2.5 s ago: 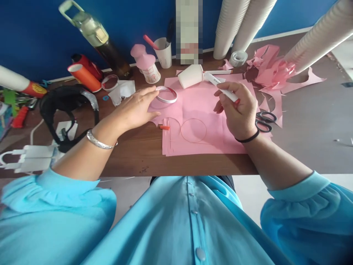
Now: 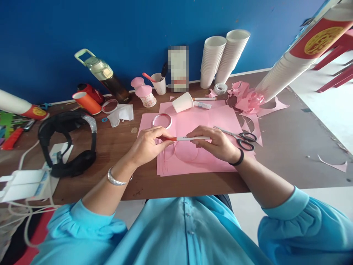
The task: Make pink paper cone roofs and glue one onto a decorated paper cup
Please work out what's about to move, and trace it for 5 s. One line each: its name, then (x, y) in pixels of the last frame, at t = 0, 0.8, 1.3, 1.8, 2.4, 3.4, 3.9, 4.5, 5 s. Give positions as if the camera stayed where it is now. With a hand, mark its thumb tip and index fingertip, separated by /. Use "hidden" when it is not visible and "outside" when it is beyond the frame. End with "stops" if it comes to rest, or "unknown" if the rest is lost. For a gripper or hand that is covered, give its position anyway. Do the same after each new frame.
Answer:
white marker pen: (192, 138) (206, 117) (204, 111) (206, 111) (210, 112) stops
red marker cap: (172, 139) (194, 113) (194, 109) stops
white tape roll: (162, 121) (162, 122) (136, 127) (132, 133) stops
white paper cup: (183, 102) (183, 102) (183, 102) (179, 97) (153, 128) (209, 84) stops
black-handled scissors: (238, 137) (238, 137) (238, 137) (238, 137) (238, 137) (238, 137) (238, 137) (232, 141) (246, 134)
pink paper sheet with traced circle: (185, 146) (185, 146) (185, 146) (185, 146) (185, 146) (185, 146) (185, 146) (178, 142) (177, 140)
left hand: (175, 141)/(173, 139) (160, 132)/(160, 128) (136, 135)/(137, 139) (132, 143)/(133, 141) (159, 137)/(153, 120) (158, 126)/(161, 120) (163, 127)/(165, 128) (166, 160)/(166, 161) (165, 155)/(168, 154)
right hand: (192, 141)/(187, 139) (212, 120)/(206, 117) (213, 112)/(208, 112) (188, 100)/(188, 103) (170, 134)/(165, 131) (217, 91)/(214, 93) (221, 123)/(219, 122) (246, 142)/(239, 138) (257, 145)/(252, 132)

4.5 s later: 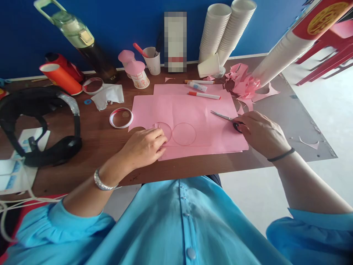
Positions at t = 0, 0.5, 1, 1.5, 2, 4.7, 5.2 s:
black-handled scissors: (233, 121) (247, 113) (210, 171) (197, 151) (189, 149) (223, 132) (216, 131)
left hand: (163, 144)/(163, 145) (163, 138)/(165, 137) (185, 141)/(175, 131) (182, 141)/(175, 139) (181, 146)/(178, 144) unknown
right hand: (241, 125)/(234, 122) (251, 128)/(247, 116) (225, 188)/(206, 172) (208, 163)/(199, 159) (203, 160)/(194, 158) (201, 158)/(192, 139) (200, 156)/(191, 140)

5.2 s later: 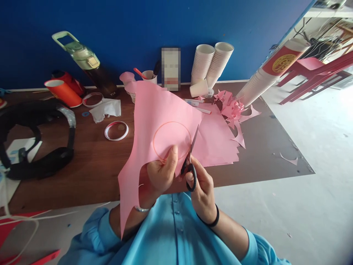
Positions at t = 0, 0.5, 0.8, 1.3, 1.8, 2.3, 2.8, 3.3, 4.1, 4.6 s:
black-handled scissors: (189, 155) (189, 155) (190, 156) (191, 157) (192, 158) (191, 158) (184, 127) (182, 119) stops
pink paper sheet with traced circle: hidden hidden (162, 129) (163, 128) (164, 126) (164, 125) (151, 96) (147, 97) stops
right hand: (187, 172)/(181, 155) (187, 172)/(181, 155) (186, 172)/(183, 156) (188, 172)/(185, 156) (189, 173)/(186, 158) (190, 172)/(187, 157) (186, 135)/(177, 128) (183, 126)/(177, 121) stops

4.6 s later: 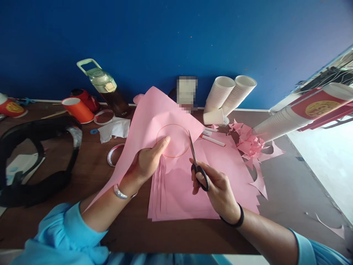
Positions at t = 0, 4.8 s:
black-handled scissors: (195, 162) (185, 174)
pink paper sheet with traced circle: (158, 125) (150, 141)
left hand: (165, 142)/(166, 143) (155, 157)/(151, 160)
right hand: (196, 172)/(188, 161) (187, 183)/(180, 176)

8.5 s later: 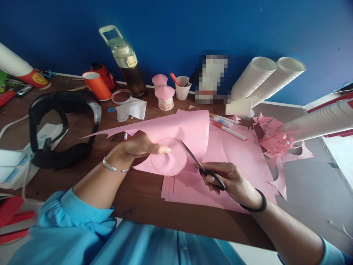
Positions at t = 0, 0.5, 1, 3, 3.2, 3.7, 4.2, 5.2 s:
black-handled scissors: (201, 166) (200, 167) (207, 163) (198, 160) stops
pink paper sheet with traced circle: (174, 132) hidden hidden (190, 138) stops
right hand: (203, 175)/(196, 172) (202, 176)/(194, 170) (210, 173)/(200, 170) (202, 169)/(193, 171) (203, 170)/(195, 171) (206, 174)/(195, 170) stops

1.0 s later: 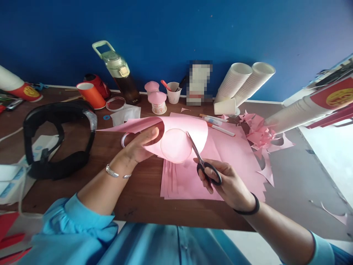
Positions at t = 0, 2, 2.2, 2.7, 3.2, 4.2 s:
black-handled scissors: (199, 158) (191, 157) stops
right hand: (203, 166)/(194, 166) (195, 164)/(188, 168) (196, 165)/(190, 167) (199, 168)/(190, 167) stops

